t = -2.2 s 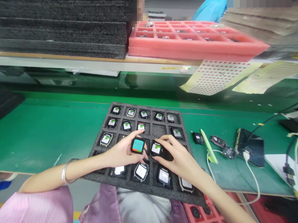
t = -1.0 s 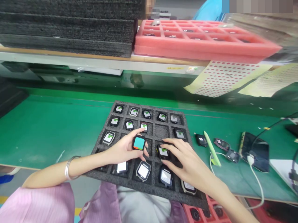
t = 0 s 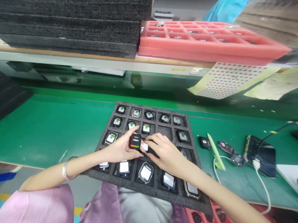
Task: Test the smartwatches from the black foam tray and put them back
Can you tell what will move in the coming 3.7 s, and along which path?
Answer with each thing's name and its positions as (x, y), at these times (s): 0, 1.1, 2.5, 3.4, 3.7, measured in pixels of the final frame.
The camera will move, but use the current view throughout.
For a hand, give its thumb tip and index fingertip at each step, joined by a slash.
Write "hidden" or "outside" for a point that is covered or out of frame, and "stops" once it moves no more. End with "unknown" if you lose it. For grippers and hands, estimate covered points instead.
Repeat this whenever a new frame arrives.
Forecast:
black smartwatch: (136, 141) (131, 136) hidden hidden hidden
black smartwatch: (145, 147) (165, 134) (189, 152) (192, 152) (192, 153)
black smartwatch: (104, 165) (104, 165) (165, 142) (166, 145) (165, 146)
left hand: (142, 155)/(141, 125) (133, 143)/(137, 127) (166, 157)/(168, 130) (172, 160)/(173, 131) (170, 142)/(173, 133)
right hand: (149, 151)/(144, 146) (164, 140)/(161, 127) (197, 150)/(186, 139) (199, 151)/(189, 137) (198, 153)/(188, 139)

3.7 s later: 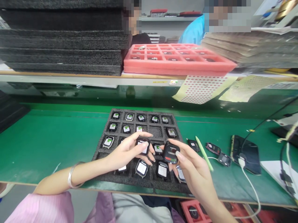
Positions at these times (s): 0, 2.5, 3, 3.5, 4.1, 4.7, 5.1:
black smartwatch: (171, 152) hidden (168, 144) (172, 148) (169, 148) (170, 154) (167, 152)
black smartwatch: (142, 146) hidden (132, 137) (147, 144) (145, 140) (145, 142) (145, 144)

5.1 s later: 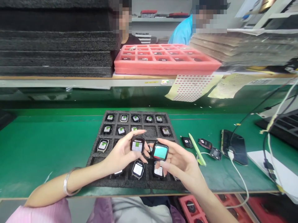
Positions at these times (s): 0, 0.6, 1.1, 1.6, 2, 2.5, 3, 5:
black smartwatch: (160, 152) (143, 143) (137, 145) stops
black smartwatch: (137, 146) (121, 151) (91, 165) hidden hidden hidden hidden (97, 166)
black smartwatch: (118, 173) (118, 173) (118, 173) (119, 168) (123, 166) (134, 142) (137, 144) hidden
silver smartwatch: (138, 169) (138, 169) (136, 167) (136, 167) (158, 148) (159, 149) (160, 151) hidden
left hand: (146, 150)/(147, 131) (133, 165)/(129, 130) (98, 170)/(103, 153) (117, 173)/(116, 163) (124, 178)/(127, 161) (137, 157)/(141, 136) (140, 146)/(143, 134) unknown
right hand: (160, 159)/(158, 139) (141, 151)/(138, 133) (134, 166)/(139, 162) (136, 174)/(135, 160) (157, 152)/(154, 138) (159, 146)/(156, 136) (166, 146)/(157, 138) unknown

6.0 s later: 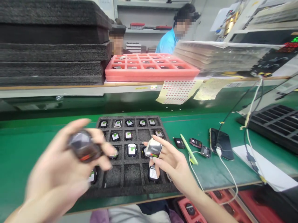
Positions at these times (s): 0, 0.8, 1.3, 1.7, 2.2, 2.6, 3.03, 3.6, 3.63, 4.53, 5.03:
black smartwatch: hidden (129, 150) (127, 147) (127, 150) (127, 150) (127, 148) (119, 156) (107, 178) (109, 179) hidden hidden
silver smartwatch: (153, 149) (154, 152) (150, 153) (150, 155) (147, 160) (146, 160) (134, 169) (132, 176) stops
black smartwatch: (153, 173) (153, 173) (153, 173) (153, 173) (153, 173) (153, 173) (153, 173) (153, 173) (153, 173) (151, 179) (141, 158)
silver smartwatch: (170, 172) (170, 172) (170, 172) (170, 172) (170, 172) (170, 172) (170, 172) (169, 172) (170, 172) (183, 175) (169, 161)
right hand: (154, 157)/(153, 136) (155, 150)/(150, 141) (149, 160)/(146, 141) (152, 159)/(147, 143) (151, 158)/(143, 149) (144, 169)/(141, 149) (135, 176)/(127, 161) (173, 177)/(167, 167) (174, 178)/(167, 166) (183, 191)/(175, 159) (171, 160)/(165, 147)

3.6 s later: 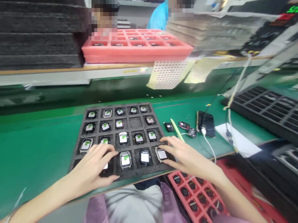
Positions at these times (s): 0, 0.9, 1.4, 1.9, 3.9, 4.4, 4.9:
black smartwatch: (145, 157) (142, 163) (133, 145) (134, 144) hidden hidden (113, 148)
silver smartwatch: (162, 154) (233, 174) (175, 148) (164, 155) hidden hidden (176, 144)
left hand: (115, 170)/(119, 154) (145, 165)/(144, 149) (137, 156)/(139, 137) (140, 141)/(142, 133) unknown
right hand: (166, 159)/(160, 149) (173, 171)/(167, 142) (162, 144)/(157, 132) (165, 143)/(151, 138) unknown

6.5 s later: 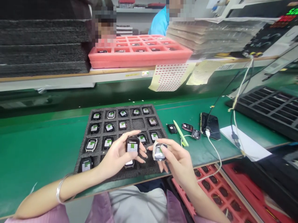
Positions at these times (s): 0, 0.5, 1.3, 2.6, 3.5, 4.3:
black smartwatch: (132, 146) (133, 145) (149, 160) hidden hidden hidden
silver smartwatch: (160, 152) (158, 154) (166, 155) hidden hidden hidden
left hand: (140, 150)/(142, 131) (142, 154)/(141, 130) (151, 168)/(154, 152) (168, 213)/(180, 198) outside/(292, 176) (292, 174)/(278, 165)
right hand: (161, 146)/(155, 140) (157, 160)/(155, 139) (167, 161)/(161, 145) (115, 187)/(112, 177) unknown

